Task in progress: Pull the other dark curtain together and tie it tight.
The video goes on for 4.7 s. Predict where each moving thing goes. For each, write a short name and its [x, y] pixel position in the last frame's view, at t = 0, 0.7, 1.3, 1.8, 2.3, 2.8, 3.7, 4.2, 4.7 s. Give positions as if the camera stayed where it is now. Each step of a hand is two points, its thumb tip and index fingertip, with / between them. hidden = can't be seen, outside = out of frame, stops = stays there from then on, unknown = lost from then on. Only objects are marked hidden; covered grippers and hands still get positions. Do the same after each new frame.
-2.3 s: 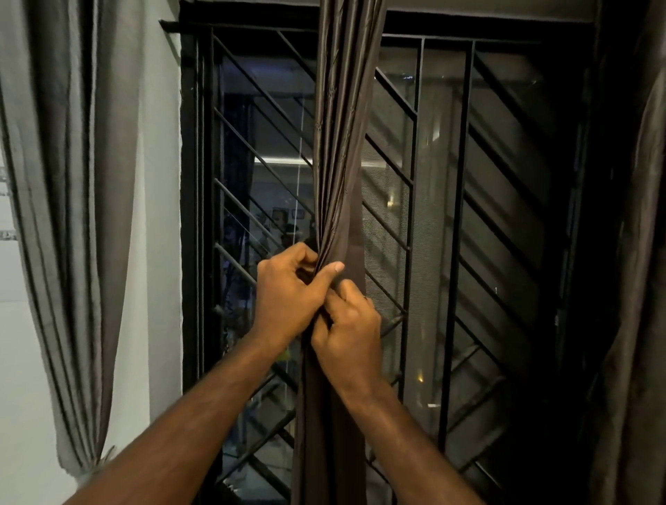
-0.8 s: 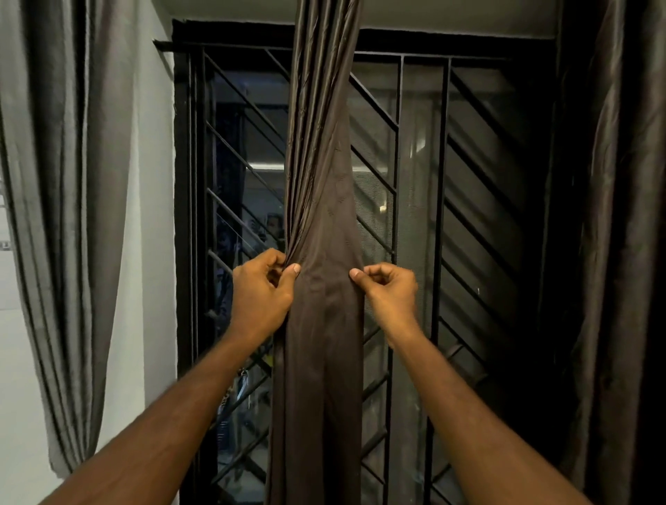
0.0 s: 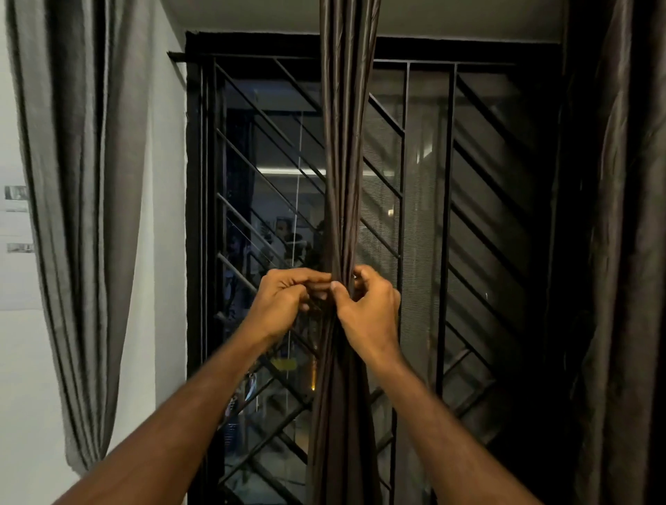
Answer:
dark brown curtain: [342, 276] [341, 289] [335, 291] [319, 287] [320, 280] [313, 280] [306, 270] [313, 281] [342, 289]
left hand: [302, 293]/[329, 278] [312, 310]/[307, 279] [281, 292]/[280, 295] [267, 289]/[282, 292] [330, 285]/[329, 300] [323, 290]/[304, 271] [309, 276]/[307, 298] [295, 304]/[306, 286] [328, 294]/[330, 292]
right hand: [330, 280]/[342, 271] [357, 285]/[349, 275] [368, 285]/[370, 287] [352, 288]/[359, 285] [304, 322]/[303, 309] [339, 294]/[343, 312] [312, 281]/[302, 297] [311, 285]/[292, 310] [331, 298]/[321, 318]

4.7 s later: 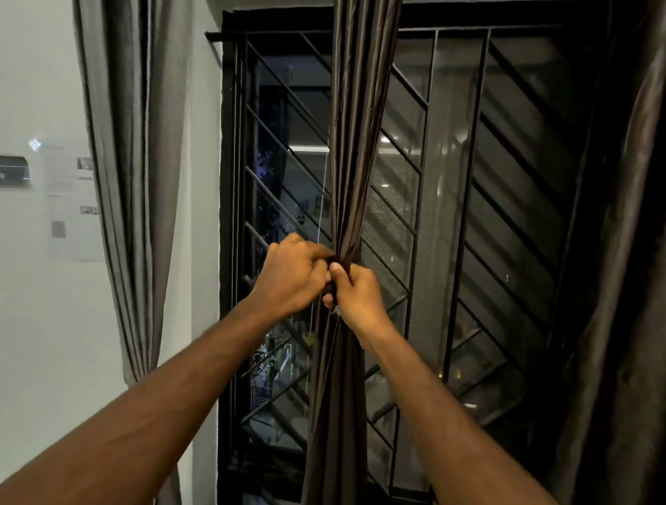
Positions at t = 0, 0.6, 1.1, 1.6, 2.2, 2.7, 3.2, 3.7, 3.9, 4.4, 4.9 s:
dark brown curtain: [344, 255] [344, 254] [341, 255] [320, 239] [334, 251] [341, 254] [343, 254] [339, 253] [344, 263] [374, 272] [425, 48]
left hand: [328, 257]/[334, 257] [330, 255]/[332, 265] [335, 268]/[334, 274] [312, 250]/[311, 264] [330, 267]/[320, 269] [335, 259]/[328, 266] [331, 259]/[333, 264] [325, 225]/[323, 245] [330, 234]/[330, 256] [362, 267]/[367, 275] [456, 322]/[455, 324]
right hand: [335, 263]/[324, 280] [344, 307]/[324, 302] [354, 259]/[342, 258] [314, 270]/[318, 242] [337, 270]/[334, 277] [347, 265]/[359, 253] [333, 265]/[340, 281] [331, 293]/[334, 319] [340, 299]/[343, 325] [378, 318]/[378, 348] [460, 354]/[473, 392]

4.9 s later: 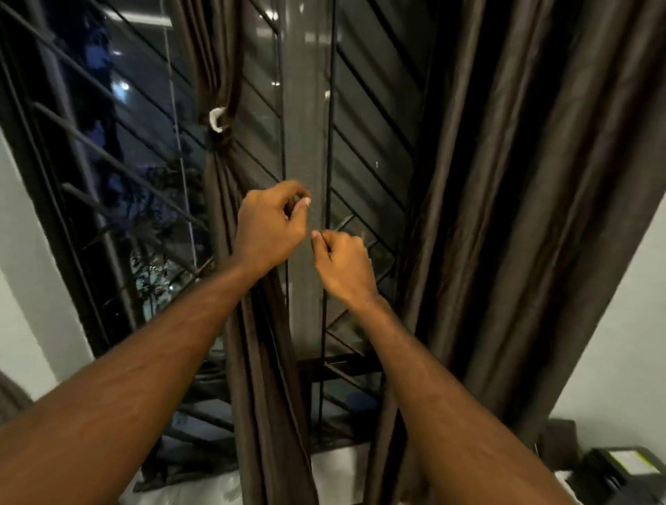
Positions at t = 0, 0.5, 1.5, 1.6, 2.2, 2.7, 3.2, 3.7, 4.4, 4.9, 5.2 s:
dark brown curtain: [515, 219] [515, 219] outside outside outside outside outside outside outside outside outside
left hand: [305, 198]/[306, 201] [423, 102]/[416, 114] outside outside outside outside outside outside outside outside outside
right hand: [315, 231]/[327, 263] [436, 126]/[435, 156] outside outside outside outside outside outside outside outside outside

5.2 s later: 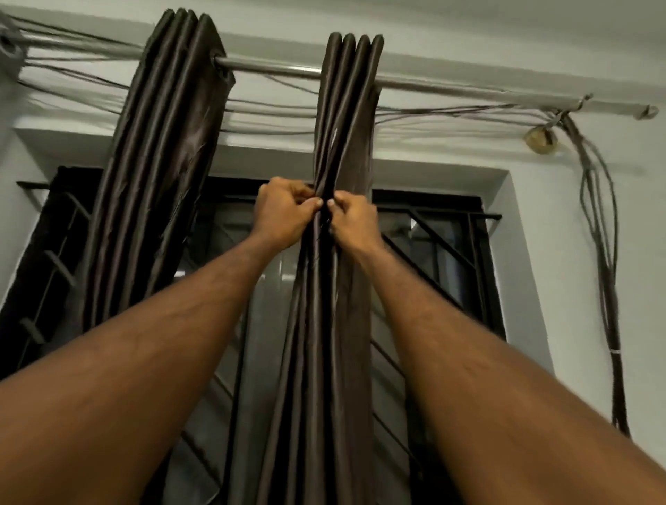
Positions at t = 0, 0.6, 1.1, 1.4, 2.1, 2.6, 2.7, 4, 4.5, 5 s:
dark brown curtain: [331, 302] [359, 432] [345, 486] outside outside outside outside outside outside outside
left hand: [320, 201]/[315, 200] [334, 354]/[334, 342] outside outside outside outside outside outside outside outside
right hand: [332, 205]/[326, 212] [347, 351]/[362, 326] outside outside outside outside outside outside outside outside

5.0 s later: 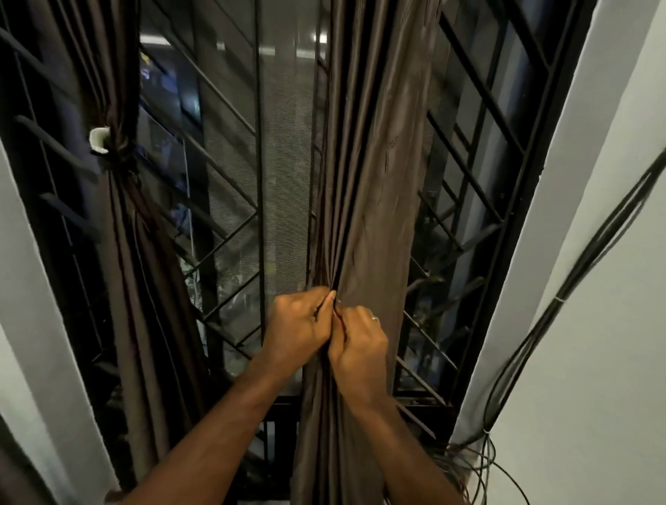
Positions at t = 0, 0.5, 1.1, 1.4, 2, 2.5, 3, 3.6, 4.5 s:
dark brown curtain: [356, 276] [351, 277] [353, 281] [353, 281] [343, 276] [343, 279] [317, 279] [317, 277] [324, 282]
left hand: [328, 288]/[320, 313] [330, 286]/[319, 309] [312, 279]/[301, 302] [311, 278]/[302, 299] [325, 282]/[319, 305] [329, 286]/[319, 307] [288, 277]/[284, 297] [297, 279]/[290, 296] [295, 279]/[286, 304]
right hand: [343, 313]/[338, 324] [333, 313]/[326, 316] [387, 293]/[387, 291] [394, 295]/[397, 289] [338, 309]/[332, 312] [330, 313]/[324, 316] [344, 286]/[352, 274] [334, 300]/[339, 287] [353, 285]/[362, 271]

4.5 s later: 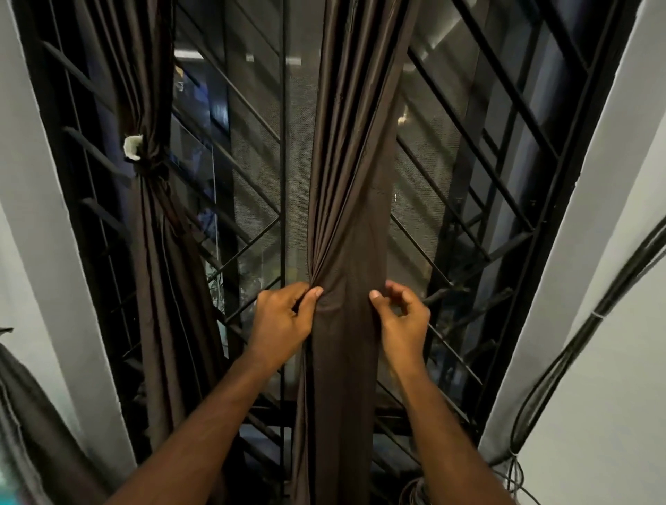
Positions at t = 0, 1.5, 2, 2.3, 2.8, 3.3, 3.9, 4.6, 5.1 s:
dark brown curtain: [343, 289] [324, 287] [324, 285] [328, 294] [340, 307] [347, 308] [338, 309] [311, 303] [318, 301]
left hand: [315, 286]/[305, 311] [298, 280]/[285, 305] [313, 286]/[306, 306] [313, 297]/[326, 307] [311, 305]/[310, 269] [320, 310]/[323, 306] [297, 308]/[298, 304] [313, 293]/[323, 305] [321, 298]/[322, 318]
right hand: [373, 294]/[382, 280] [354, 292]/[355, 288] [320, 308]/[316, 313] [315, 313]/[322, 307] [346, 316]/[358, 324] [361, 315]/[369, 319] [367, 311]/[373, 314] [344, 325]/[351, 302] [354, 316]/[359, 324]

